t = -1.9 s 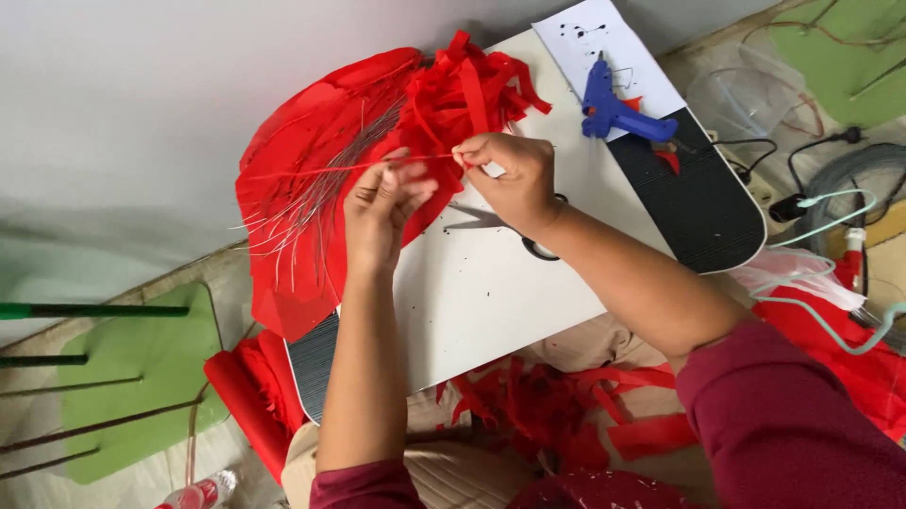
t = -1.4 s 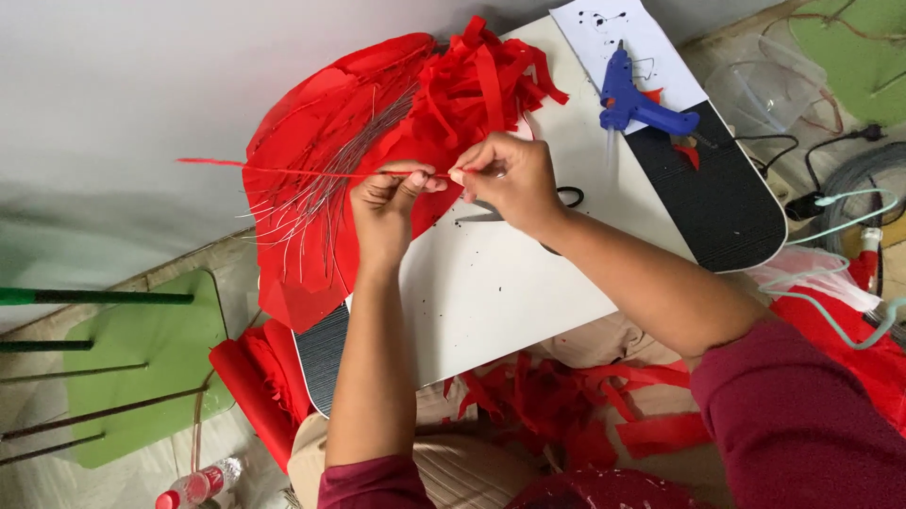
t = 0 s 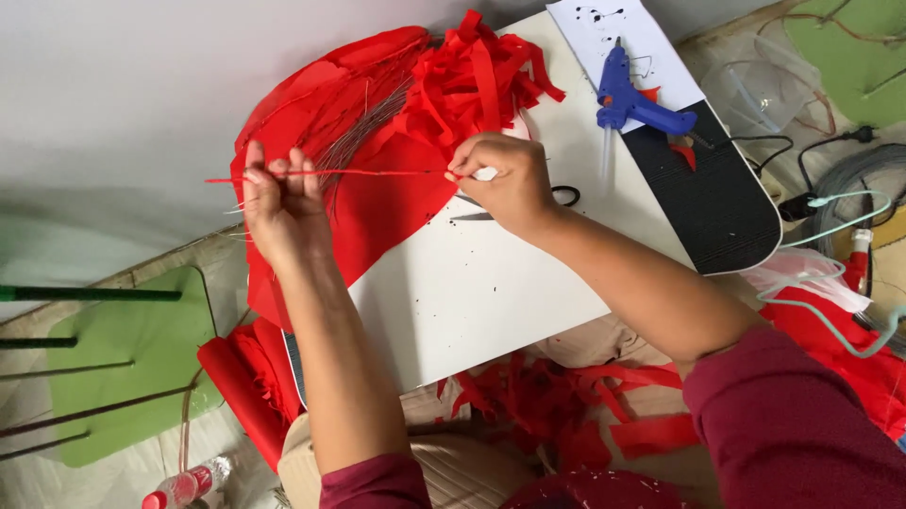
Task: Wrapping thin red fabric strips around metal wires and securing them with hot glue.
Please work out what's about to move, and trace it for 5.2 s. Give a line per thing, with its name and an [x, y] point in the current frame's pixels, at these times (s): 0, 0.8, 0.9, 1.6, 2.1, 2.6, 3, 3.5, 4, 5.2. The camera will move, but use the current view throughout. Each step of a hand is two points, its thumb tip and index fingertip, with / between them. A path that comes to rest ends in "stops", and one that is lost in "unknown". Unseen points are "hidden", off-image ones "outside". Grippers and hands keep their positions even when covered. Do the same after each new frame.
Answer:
wire wrapped in red fabric strip: [382, 173] [324, 173] [324, 166] [361, 176] [356, 186] [336, 190] [325, 179] [259, 213] [285, 208] [294, 209]
blue hot glue gun: [624, 98] [624, 98] [624, 98] [624, 98] [624, 98] [624, 98] [624, 98] [601, 93] [561, 38] [429, 157]
left hand: [245, 175]/[250, 149] [396, 168]/[401, 168] [396, 164]/[402, 166] [421, 174]/[403, 155] [423, 179]/[418, 158] [402, 177]/[408, 165] [373, 167]/[378, 166] [305, 167]/[307, 150] [328, 166]/[327, 150] [344, 163]/[341, 146]
right hand: [456, 167]/[463, 177] [448, 165]/[461, 171] [447, 164]/[459, 172] [447, 162]/[458, 167] [446, 169]/[457, 164] [441, 172]/[448, 169] [433, 191]/[437, 167] [599, 124]/[627, 82] [570, 77]/[567, 13] [463, 184]/[454, 167]

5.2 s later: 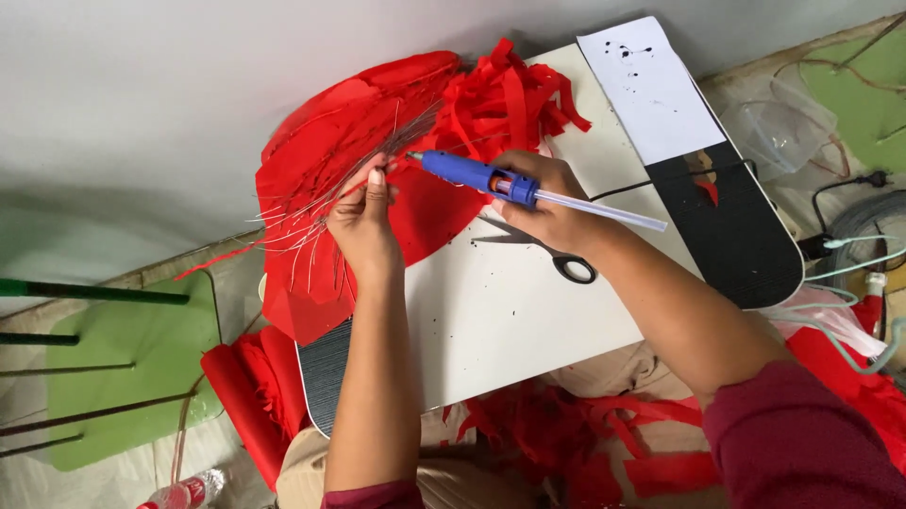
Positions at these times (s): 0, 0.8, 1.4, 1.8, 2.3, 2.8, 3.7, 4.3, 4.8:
blue hot glue gun: [474, 174] [484, 178] [485, 175] [483, 175] [496, 169] stops
left hand: [378, 174]/[376, 157] [376, 170]/[385, 168] [374, 174]/[375, 166] [380, 171]/[383, 165] [376, 173]/[384, 178] [381, 175]/[382, 162] stops
right hand: [495, 202]/[487, 185] [509, 205]/[500, 175] [507, 202]/[501, 180] [504, 197]/[497, 178] [506, 198]/[504, 180] [488, 199]/[501, 187] [481, 201]/[504, 192] [489, 198]/[512, 193] [491, 200]/[512, 191]

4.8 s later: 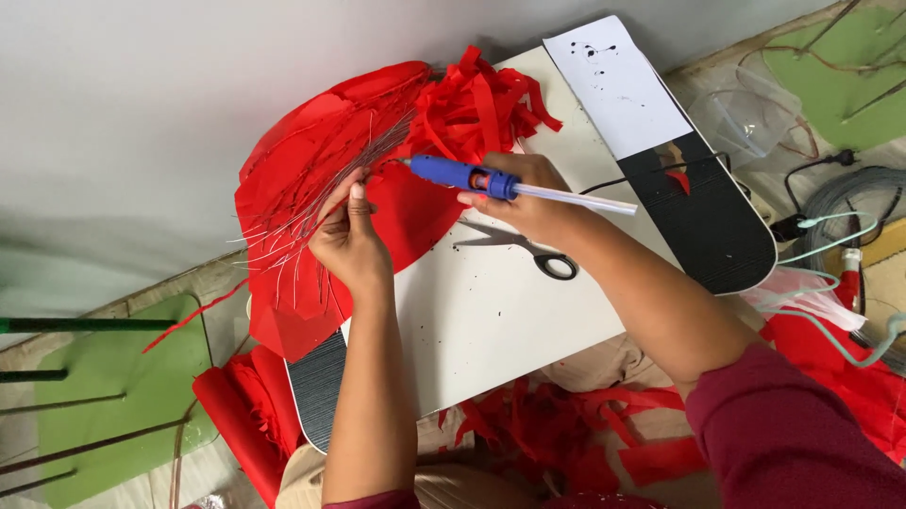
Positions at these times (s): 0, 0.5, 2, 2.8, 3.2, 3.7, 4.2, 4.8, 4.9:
wire wrapped in red fabric strip: [307, 236] hidden [336, 220] [327, 247] [317, 228] [323, 226] [317, 229] [302, 239] [305, 238]
blue hot glue gun: [462, 174] [520, 109] [578, 134] stops
left hand: [356, 187]/[358, 173] [353, 187]/[351, 174] [392, 190]/[397, 181] [436, 220]/[446, 222] [396, 200]/[401, 192] [382, 198]/[392, 190] [388, 199]/[398, 193] [405, 217]/[413, 218] [403, 217]/[413, 216]
right hand: [467, 202]/[487, 191] [523, 134]/[541, 126] [437, 180]/[441, 187] [468, 242]/[457, 244] [476, 171]/[466, 148] [442, 192]/[437, 205] [451, 193]/[455, 196] [453, 243]/[456, 243] [454, 243]/[454, 247]

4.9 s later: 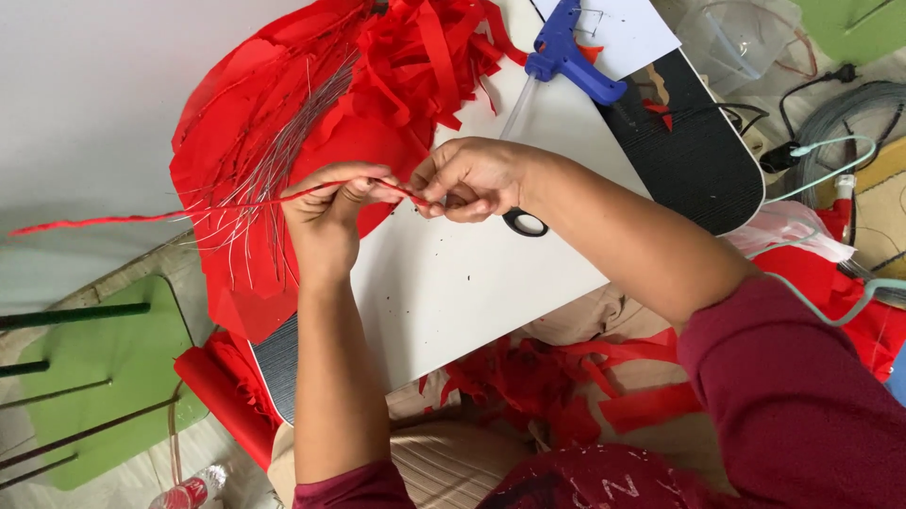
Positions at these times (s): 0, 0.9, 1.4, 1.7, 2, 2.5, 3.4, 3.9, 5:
wire wrapped in red fabric strip: [255, 205] [254, 188] [293, 144] [245, 142] [242, 144] [243, 195] [310, 197] [300, 183] [292, 154]
left hand: [366, 172]/[379, 170] [334, 152]/[343, 146] [365, 158]/[376, 145] [362, 157]/[373, 152] [355, 156]/[369, 153] [378, 162]/[392, 161] [115, 197]/[163, 227] [138, 174]/[199, 113] [186, 159]/[211, 122]
right hand: [429, 197]/[429, 201] [408, 168]/[396, 141] [421, 173]/[422, 144] [422, 174]/[417, 145] [396, 159]/[396, 159] [420, 153]/[425, 153] [421, 175]/[440, 172] [432, 171]/[448, 171] [436, 134]/[440, 166]

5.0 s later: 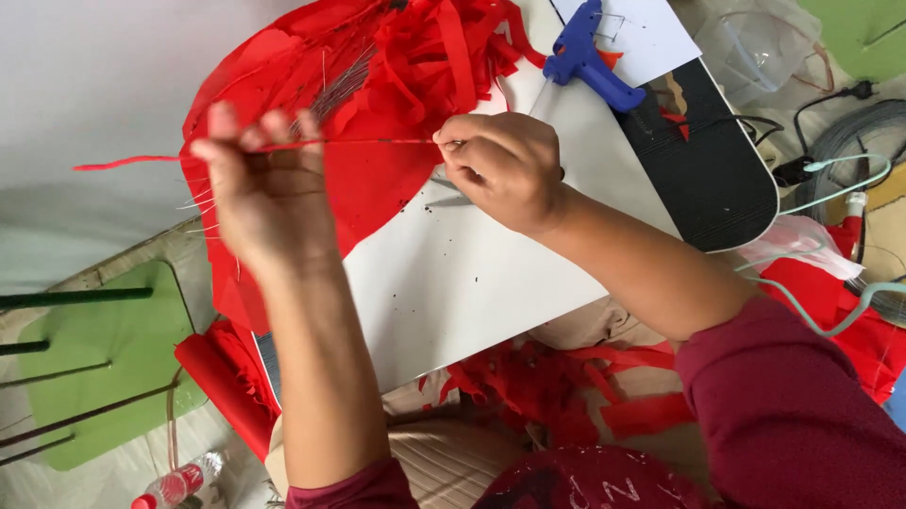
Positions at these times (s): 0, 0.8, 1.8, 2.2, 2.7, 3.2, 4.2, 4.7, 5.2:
wire wrapped in red fabric strip: [304, 143] [298, 177] [308, 227] [296, 226] [303, 211] [307, 195] [279, 191] [275, 179] [284, 147]
left hand: [194, 143]/[221, 104] [401, 150]/[403, 138] [410, 164]/[416, 156] [405, 162]/[415, 149] [395, 160]/[397, 142] [385, 149]/[389, 133] [392, 164]/[411, 160] [386, 166]/[413, 154] [307, 145]/[335, 142]
right hand: [455, 128]/[457, 162] [447, 151]/[466, 149] [441, 168]/[442, 167] [442, 160]/[441, 182] [445, 170]/[443, 160] [445, 147]/[438, 140] [430, 164]/[434, 182] [434, 167]/[433, 167] [430, 147]/[431, 146]

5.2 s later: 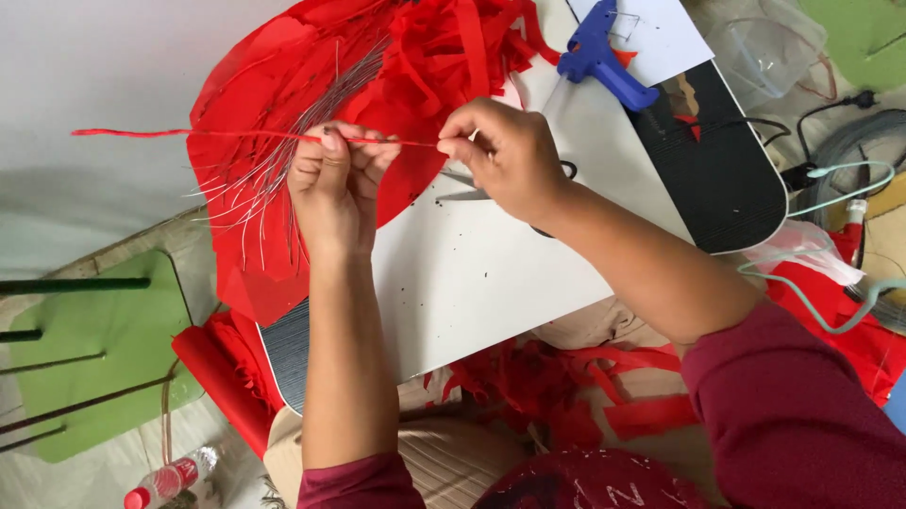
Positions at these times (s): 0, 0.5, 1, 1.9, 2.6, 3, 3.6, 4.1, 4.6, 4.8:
wire wrapped in red fabric strip: [300, 137] [330, 138] [325, 136] [328, 182] [317, 164] [349, 158] [345, 168] [352, 164] [338, 174] [334, 196]
left hand: [322, 136]/[350, 134] [285, 131]/[306, 115] [243, 141]/[256, 128] [417, 143]/[415, 135] [428, 147]/[426, 145] [397, 140]/[401, 128] [419, 145]/[419, 134] [435, 162]/[438, 155] [428, 155]/[427, 147] [422, 143]/[418, 137]
right hand: [447, 141]/[448, 141] [450, 142]/[455, 151] [459, 138]/[462, 142] [456, 131]/[453, 109] [457, 125]/[464, 142] [474, 122]/[488, 115] [460, 136]/[443, 137] [470, 155]/[466, 158] [491, 100]/[484, 101] [578, 38]/[584, 27]

